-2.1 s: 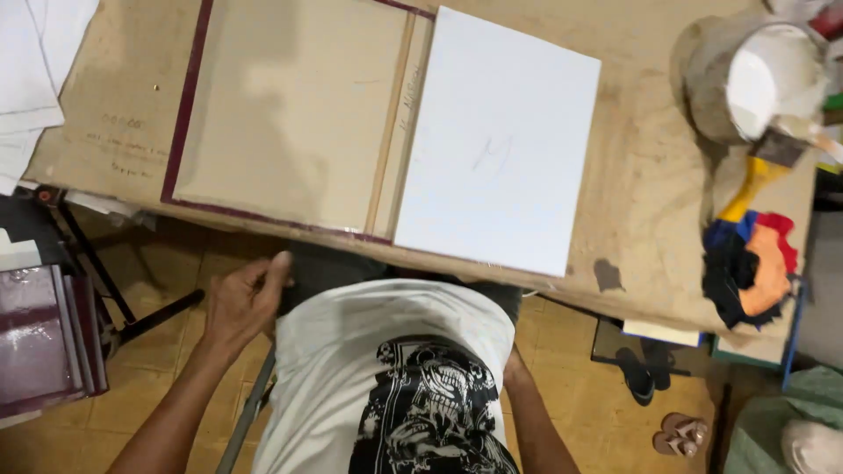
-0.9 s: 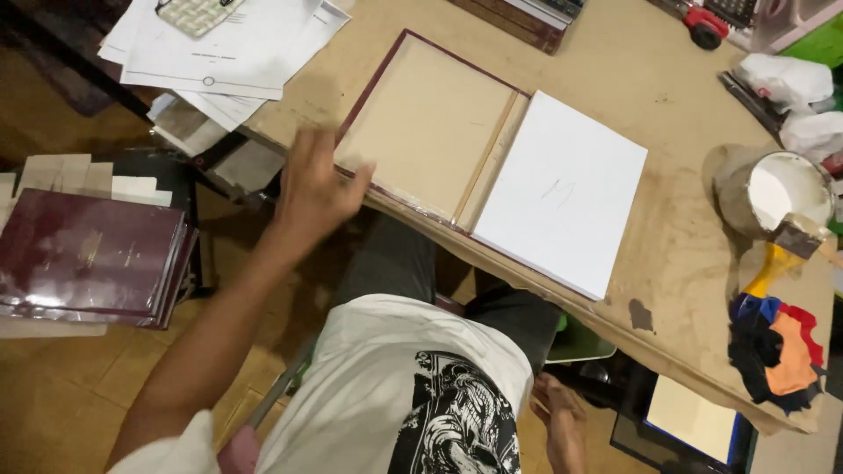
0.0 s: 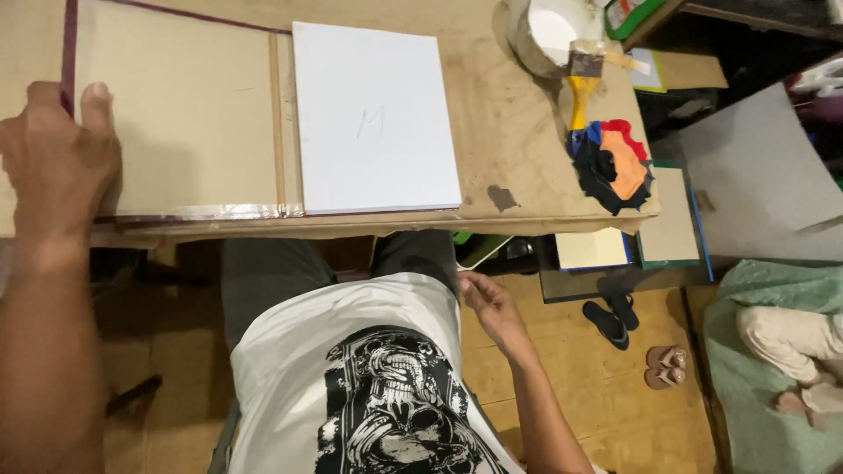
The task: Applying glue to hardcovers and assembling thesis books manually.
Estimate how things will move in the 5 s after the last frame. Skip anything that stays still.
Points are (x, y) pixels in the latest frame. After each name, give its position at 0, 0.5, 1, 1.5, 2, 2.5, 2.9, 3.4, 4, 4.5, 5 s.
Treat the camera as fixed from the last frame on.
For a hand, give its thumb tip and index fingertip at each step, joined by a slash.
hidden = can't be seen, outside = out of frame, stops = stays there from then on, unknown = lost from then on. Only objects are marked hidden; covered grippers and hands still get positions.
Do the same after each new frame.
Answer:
glue brush with yellow and blue handle: (581, 95) (581, 95) (581, 95) (631, 61) (604, 12) outside (600, 3) (642, 20) (621, 41) (631, 54) (638, 39)
left hand: (98, 88)/(76, 105) (97, 94)/(61, 144) unknown
right hand: (462, 284)/(453, 278) (459, 288)/(452, 283) (572, 149)/(554, 141) (635, 61)/(619, 73) outside outside outside (656, 3)/(636, 23) (640, 42)/(632, 48) (652, 44)/(633, 45) (665, 34)/(635, 42)

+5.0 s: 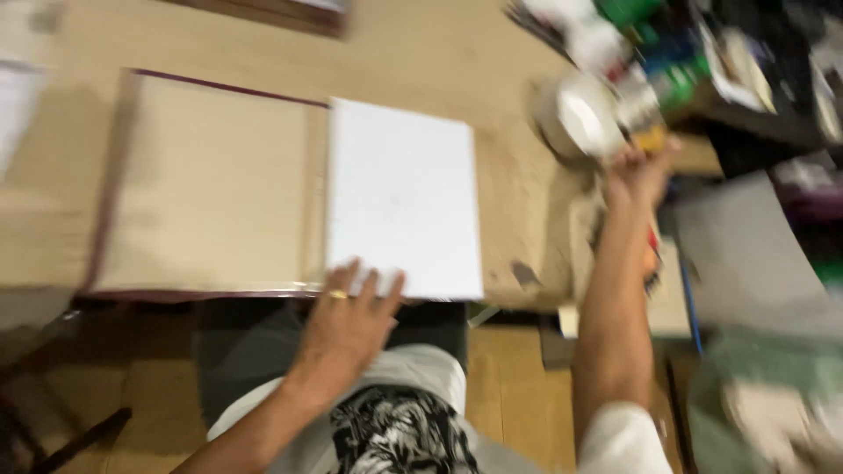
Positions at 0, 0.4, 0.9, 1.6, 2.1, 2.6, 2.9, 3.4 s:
glue brush with yellow and blue handle: (649, 137) (450, 182) (381, 119) (362, 80) (352, 136) (369, 166) (413, 126) (413, 182)
left hand: (392, 317)/(399, 274) (377, 317)/(395, 279) (374, 308)/(391, 277) (374, 308)/(392, 279) (377, 310)/(394, 280) (388, 315)/(396, 280) (394, 316)/(395, 278) (396, 318)/(397, 277)
right hand: (675, 138)/(645, 138) (441, 183)/(447, 177) (377, 142)/(382, 130) (362, 105)/(360, 98) (356, 156)/(378, 174) (368, 182)/(396, 212) (409, 149)/(395, 153) (420, 192)/(407, 193)

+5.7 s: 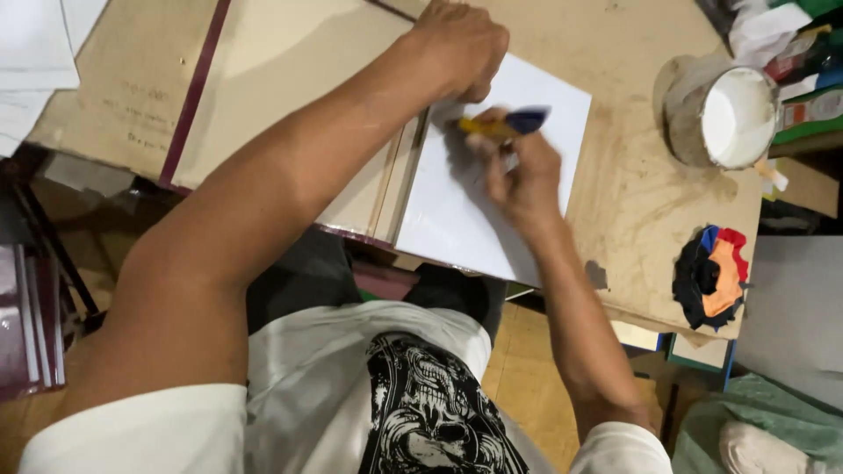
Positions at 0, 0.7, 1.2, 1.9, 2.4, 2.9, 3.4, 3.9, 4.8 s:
glue brush with yellow and blue handle: (494, 126) (463, 291) (782, 125) (789, 143) (683, 166) (545, 214) (464, 182) (492, 217) (603, 194)
left hand: (462, 69)/(471, 77) (461, 74)/(463, 75) (436, 91)/(467, 91) (438, 95)/(465, 94) (451, 93)/(465, 92) (451, 119)/(462, 98) (451, 124)/(463, 98) (446, 125)/(455, 96) (457, 139)/(461, 92)
right hand: (489, 157)/(483, 134) (463, 291)/(449, 282) (805, 107)/(790, 107) (827, 122)/(814, 138) (651, 172)/(658, 163) (521, 221)/(511, 209) (463, 218)/(454, 189) (500, 229)/(487, 213) (566, 185)/(552, 192)

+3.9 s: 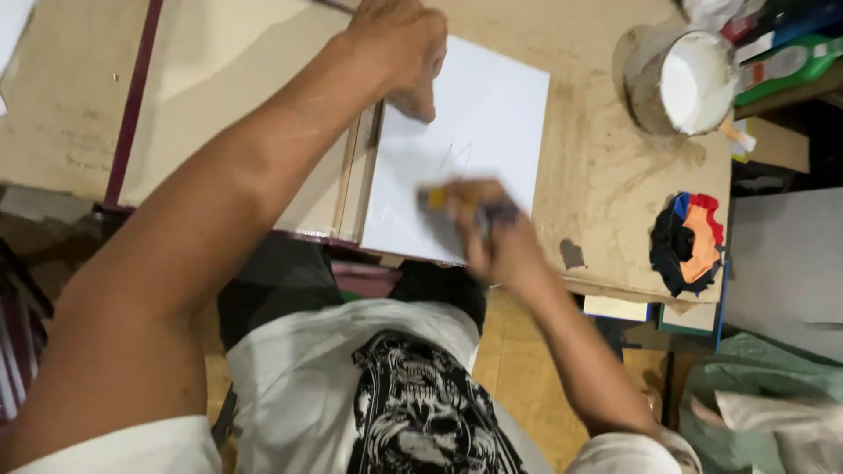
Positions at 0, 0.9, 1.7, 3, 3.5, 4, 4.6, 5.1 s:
glue brush with yellow and blue handle: (461, 203) (565, 168) (502, 151) (527, 211) (468, 181) (484, 109) (497, 20) outside
left hand: (407, 115)/(412, 85) (420, 129)/(419, 81) (420, 129)/(407, 84) (426, 285)/(414, 242) (424, 283)/(414, 238) (428, 277)/(417, 239) stops
right hand: (469, 214)/(456, 200) (528, 163)/(516, 171) (492, 159)/(479, 171) (549, 217)/(519, 195) (481, 191)/(473, 177) (487, 131)/(478, 134) (489, 63)/(483, 54) (458, 10)/outside

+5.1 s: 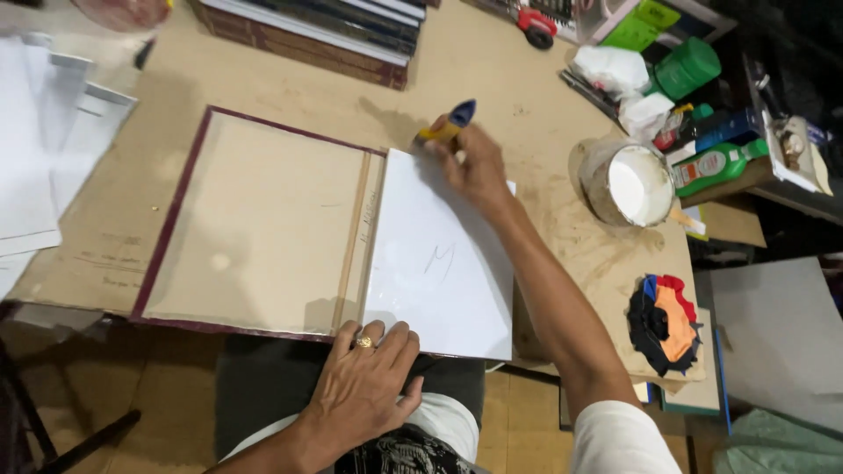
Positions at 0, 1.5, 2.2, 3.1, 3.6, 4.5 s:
glue brush with yellow and blue handle: (445, 129) (563, 176) (529, 255) (473, 300) (340, 437) (642, 266)
left hand: (419, 377)/(411, 338) (424, 378)/(409, 337) (424, 383)/(401, 344) (377, 222)/(389, 222) (381, 223)/(386, 222) (368, 262)/(372, 234)
right hand: (434, 147)/(439, 138) (541, 186)/(546, 187) (519, 256)/(525, 248) (463, 319)/(459, 308) (360, 416)/(336, 418) (562, 276)/(558, 265)

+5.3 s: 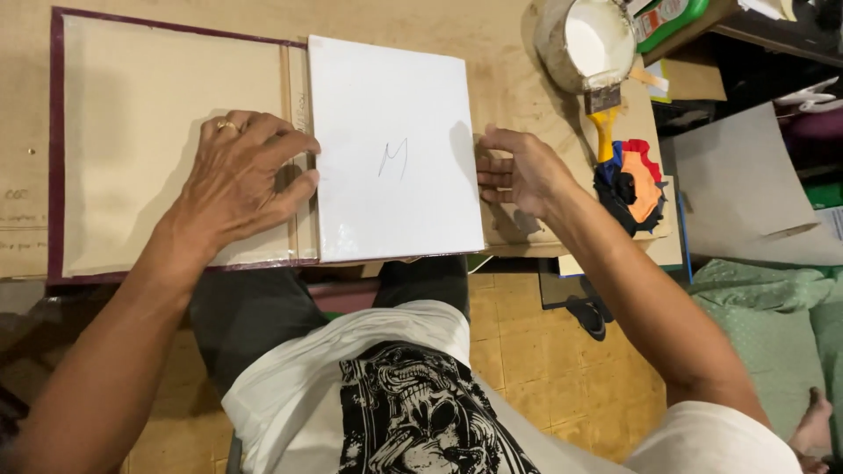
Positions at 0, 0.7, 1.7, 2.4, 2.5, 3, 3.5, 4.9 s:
maroon hardcover book with white pages: (298, 151) (299, 157) (296, 154) (273, 158) (268, 152) (356, 115) (357, 144) (314, 159)
left hand: (311, 179)/(313, 155) (106, 114)/(10, 56) (106, 59)/(96, 64) (77, 46)/(76, 44) (75, 38)/(66, 51) (283, 19)/(265, 20) (346, 262)/(286, 145) (349, 334)/(288, 176)
right hand: (486, 130)/(483, 146) (481, 144)/(454, 139) (467, 164)/(446, 150) (466, 163)/(434, 140) (468, 163)/(435, 143) (476, 157)/(448, 107) (375, 296)/(395, 200) (364, 336)/(359, 248)

